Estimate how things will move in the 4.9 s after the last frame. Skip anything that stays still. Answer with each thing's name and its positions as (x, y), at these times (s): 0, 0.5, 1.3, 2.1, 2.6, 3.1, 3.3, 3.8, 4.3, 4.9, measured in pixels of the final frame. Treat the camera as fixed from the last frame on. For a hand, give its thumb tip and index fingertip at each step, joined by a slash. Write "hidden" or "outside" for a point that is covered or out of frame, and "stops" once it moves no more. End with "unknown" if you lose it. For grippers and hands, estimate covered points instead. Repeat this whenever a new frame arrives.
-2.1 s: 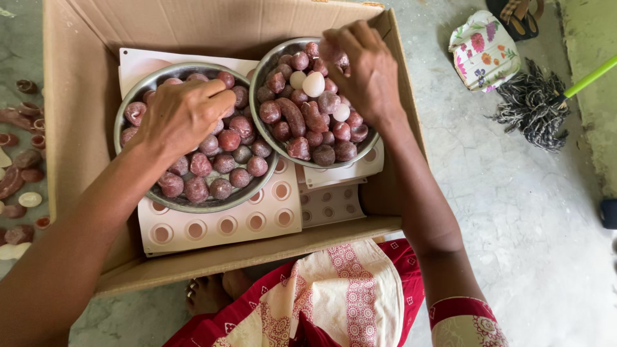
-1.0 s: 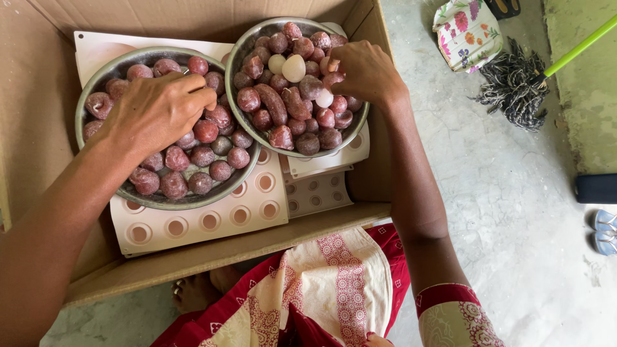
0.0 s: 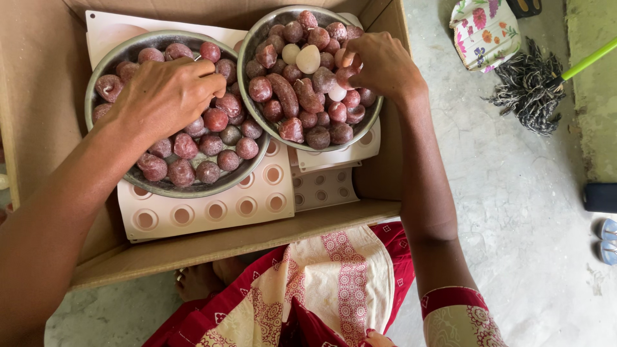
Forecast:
left hand: (207, 87)/(214, 88) (207, 91)/(212, 94) (213, 130)/(223, 100) (205, 118)/(220, 115) (214, 103)/(217, 86) outside outside (42, 126)/(8, 107) (49, 124)/(16, 111) (57, 156)/(39, 142)
right hand: (351, 79)/(347, 65) (351, 81)/(345, 65) (276, 103)/(270, 95) (277, 109)/(272, 100) (275, 113)/(273, 102) (275, 122)/(267, 111) (272, 121)/(261, 108) (269, 118)/(258, 107) (265, 114)/(252, 103) (269, 120)/(257, 108)

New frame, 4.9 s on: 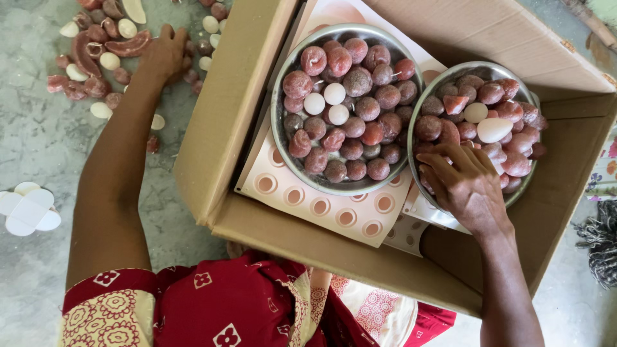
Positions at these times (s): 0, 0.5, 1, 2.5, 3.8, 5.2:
small red candle with white wick: hidden hidden hidden (438, 164) (430, 143) hidden
left hand: (189, 58)/(183, 38) (115, 29)/(130, 31) (145, 80)/(145, 61) (451, 180)/(500, 147) (436, 137)/(433, 129) (364, 147)/(374, 132)
right hand: (424, 173)/(423, 158) (425, 169)/(425, 155) (424, 166)/(423, 152) (494, 134)/(427, 127) (458, 137)/(419, 144) (443, 142)/(434, 130)

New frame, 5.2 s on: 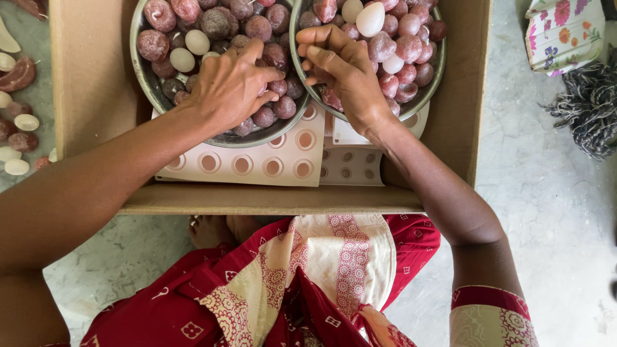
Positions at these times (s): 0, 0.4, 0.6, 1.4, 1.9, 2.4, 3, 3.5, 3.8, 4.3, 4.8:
small red candle with white wick: hidden (303, 57) (303, 50) hidden hidden hidden (276, 91) (299, 63) (300, 64) (303, 54) (315, 62)
left hand: (270, 95)/(272, 75) (278, 97)/(262, 72) (285, 72)/(267, 42) (262, 116)/(273, 88) (248, 95)/(257, 86) (268, 112)/(259, 80) (299, 107)/(285, 63) (310, 92)/(293, 30) (301, 79)/(281, 59) (302, 74)/(292, 64) (295, 68)/(287, 68)
right hand: (314, 51)/(302, 42) (304, 74)/(301, 43) (310, 56)/(302, 35) (343, 26)/(322, 25) (335, 31)/(316, 33) (331, 35)/(313, 41) (284, 91)/(277, 73) (318, 47)/(295, 63) (318, 50)/(298, 56) (319, 54)/(304, 39) (332, 44)/(305, 46)

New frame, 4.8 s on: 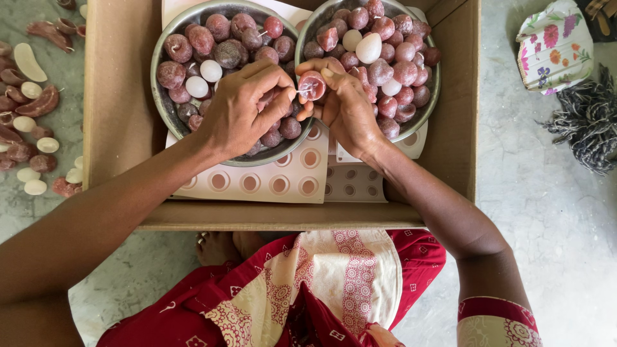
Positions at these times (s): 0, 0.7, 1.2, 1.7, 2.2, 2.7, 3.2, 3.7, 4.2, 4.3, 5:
small red candle with white wick: (311, 86) (294, 89) (264, 104) (243, 120) (243, 128) stops
left hand: (292, 92)/(285, 92) (299, 108)/(293, 76) (265, 119)/(259, 99) (236, 133)/(244, 108) (236, 125)/(246, 118) (237, 122)/(246, 115) (236, 125)/(246, 108) (238, 123)/(239, 117) (240, 77)/(255, 61) (247, 63)/(255, 57) (251, 68)/(249, 59)
right hand: (326, 70)/(302, 71) (302, 97)/(306, 54) (305, 90)/(303, 65) (304, 92)/(298, 70) (305, 91)/(297, 71) (302, 91)/(294, 73) (303, 91)/(295, 73) (303, 92)/(295, 74) (304, 92)/(295, 76) stops

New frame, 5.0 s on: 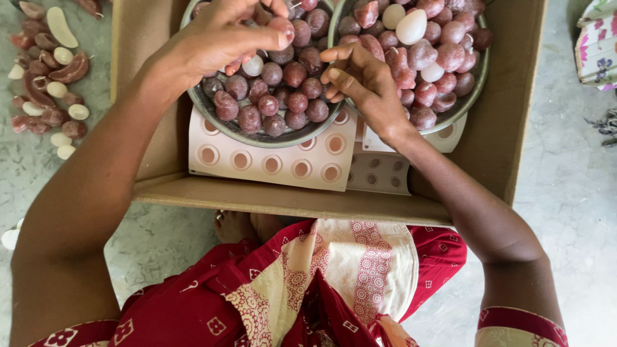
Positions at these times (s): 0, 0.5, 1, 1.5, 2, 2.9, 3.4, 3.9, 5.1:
round pinkish-red candle: (281, 32) (237, 15) hidden hidden hidden (278, 27) (273, 16) (265, 47) (264, 52)
left hand: (281, 40)/(279, 30) (242, 77)/(242, 60) (240, 81)/(237, 53) (242, 83)/(242, 45) (247, 93)/(242, 39) (277, 42)/(282, 17) (274, 26)/(268, 7) (258, 60)/(264, 33) (256, 53)/(256, 20)
right hand: (334, 73)/(326, 58) (326, 98)/(327, 93) (322, 105)/(324, 95) (321, 109)/(321, 96) (321, 107)/(323, 97) (323, 110)/(323, 99) (324, 117)/(321, 103) stops

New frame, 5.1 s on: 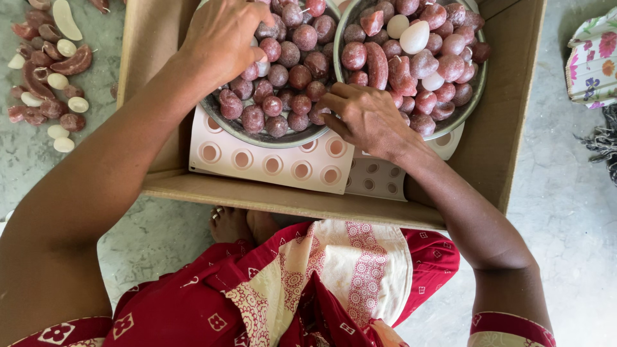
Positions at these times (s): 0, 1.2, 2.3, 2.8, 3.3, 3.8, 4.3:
left hand: (263, 57)/(265, 24) (256, 30)/(260, 17) (266, 37)/(267, 17) unknown
right hand: (323, 119)/(326, 104) (324, 120)/(327, 104) (322, 121)/(324, 107) (320, 122)/(318, 112) (313, 127)/(309, 118) stops

